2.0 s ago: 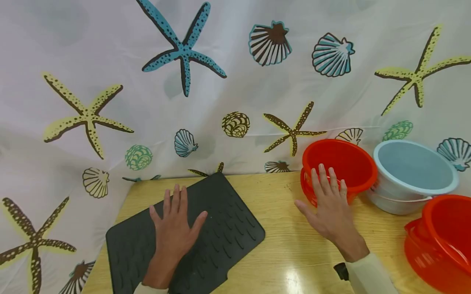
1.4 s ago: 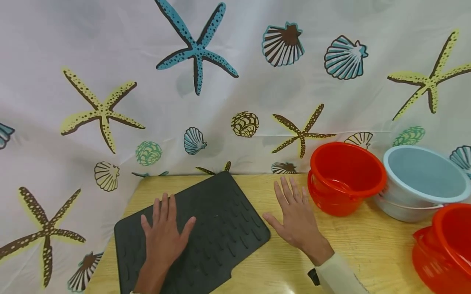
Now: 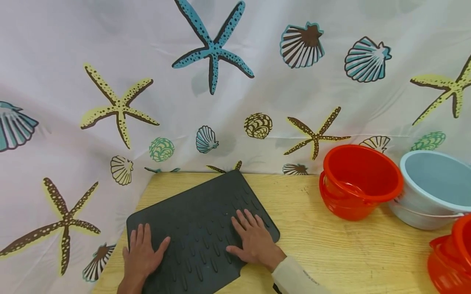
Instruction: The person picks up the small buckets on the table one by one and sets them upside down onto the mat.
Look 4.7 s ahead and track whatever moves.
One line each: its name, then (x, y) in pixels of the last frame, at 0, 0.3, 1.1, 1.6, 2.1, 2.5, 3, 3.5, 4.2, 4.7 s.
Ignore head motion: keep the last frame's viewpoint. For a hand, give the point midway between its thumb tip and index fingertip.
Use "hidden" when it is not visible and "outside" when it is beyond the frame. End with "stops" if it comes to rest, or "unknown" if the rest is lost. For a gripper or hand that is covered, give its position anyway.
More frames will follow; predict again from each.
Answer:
dark gray ribbed mat: (203, 231) (203, 231) (201, 233) (203, 233) (210, 233) (217, 234) (227, 234) (237, 235) (248, 236) (251, 236)
left hand: (154, 222) (155, 225) (160, 230) (161, 230) (168, 228) unknown
right hand: (218, 223) (216, 230) (215, 239) (217, 240) (223, 245) (228, 248) (234, 251) (243, 253) (251, 257) (254, 258)

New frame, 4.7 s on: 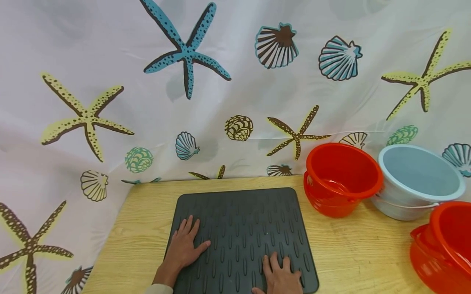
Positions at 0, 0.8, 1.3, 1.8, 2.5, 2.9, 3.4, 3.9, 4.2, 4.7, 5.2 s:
small red bucket: (341, 180) (341, 180) (341, 180) (341, 180) (341, 180) (341, 180) (341, 180) (341, 183) (341, 184) (339, 184) (319, 188)
right hand: (244, 262) (245, 261) (256, 238) (307, 192) (324, 194) (325, 196) (327, 197) (326, 197) (325, 198) (322, 197) (318, 194)

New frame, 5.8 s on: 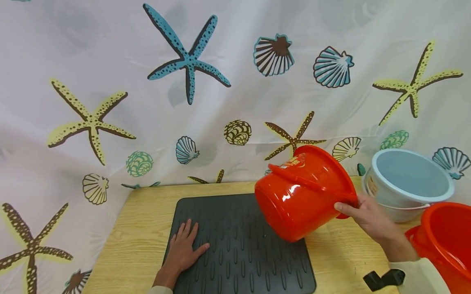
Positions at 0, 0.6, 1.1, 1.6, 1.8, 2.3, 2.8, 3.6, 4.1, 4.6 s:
small red bucket: (305, 193) (289, 202) (278, 204) (274, 207) (276, 210) (271, 217) (267, 217) (262, 217) stops
left hand: (194, 225) (195, 221) (225, 210) (236, 211) (228, 204) (227, 207) (223, 209) (220, 210) stops
right hand: (309, 192) (300, 199) (292, 202) (288, 207) (289, 209) (287, 214) (282, 217) (285, 208) (289, 205) (274, 210)

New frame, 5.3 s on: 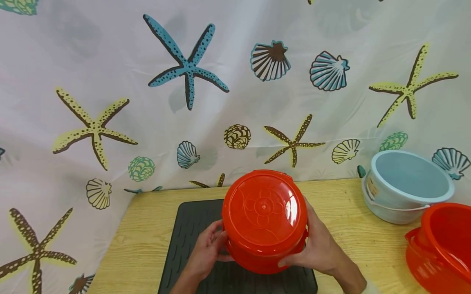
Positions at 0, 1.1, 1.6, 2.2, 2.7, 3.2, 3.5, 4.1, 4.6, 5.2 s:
small red bucket: (264, 221) (249, 226) (226, 228) (207, 213) (199, 209) (198, 212) (198, 221) (196, 220) (197, 212) (200, 215)
left hand: (219, 216) (197, 215) (185, 215) (171, 206) (168, 202) (170, 205) (170, 213) (169, 216) (170, 208) (172, 207)
right hand: (267, 213) (250, 215) (231, 214) (211, 201) (202, 197) (201, 200) (201, 206) (199, 208) (199, 201) (201, 202)

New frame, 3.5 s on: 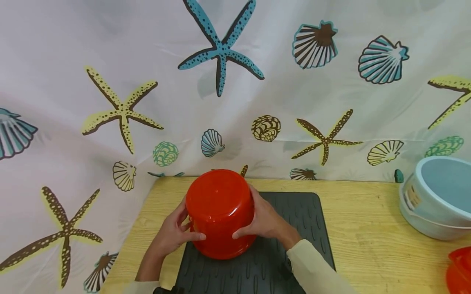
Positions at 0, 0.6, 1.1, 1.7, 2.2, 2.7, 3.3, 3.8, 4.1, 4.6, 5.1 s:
left hand: (192, 203) (191, 206) (193, 198) (194, 197) (194, 198) (193, 198) (194, 201) (189, 192) (195, 188) stops
right hand: (224, 199) (222, 201) (222, 194) (223, 195) (222, 194) (227, 195) (250, 200) (278, 202) (304, 205) (355, 212) (416, 219)

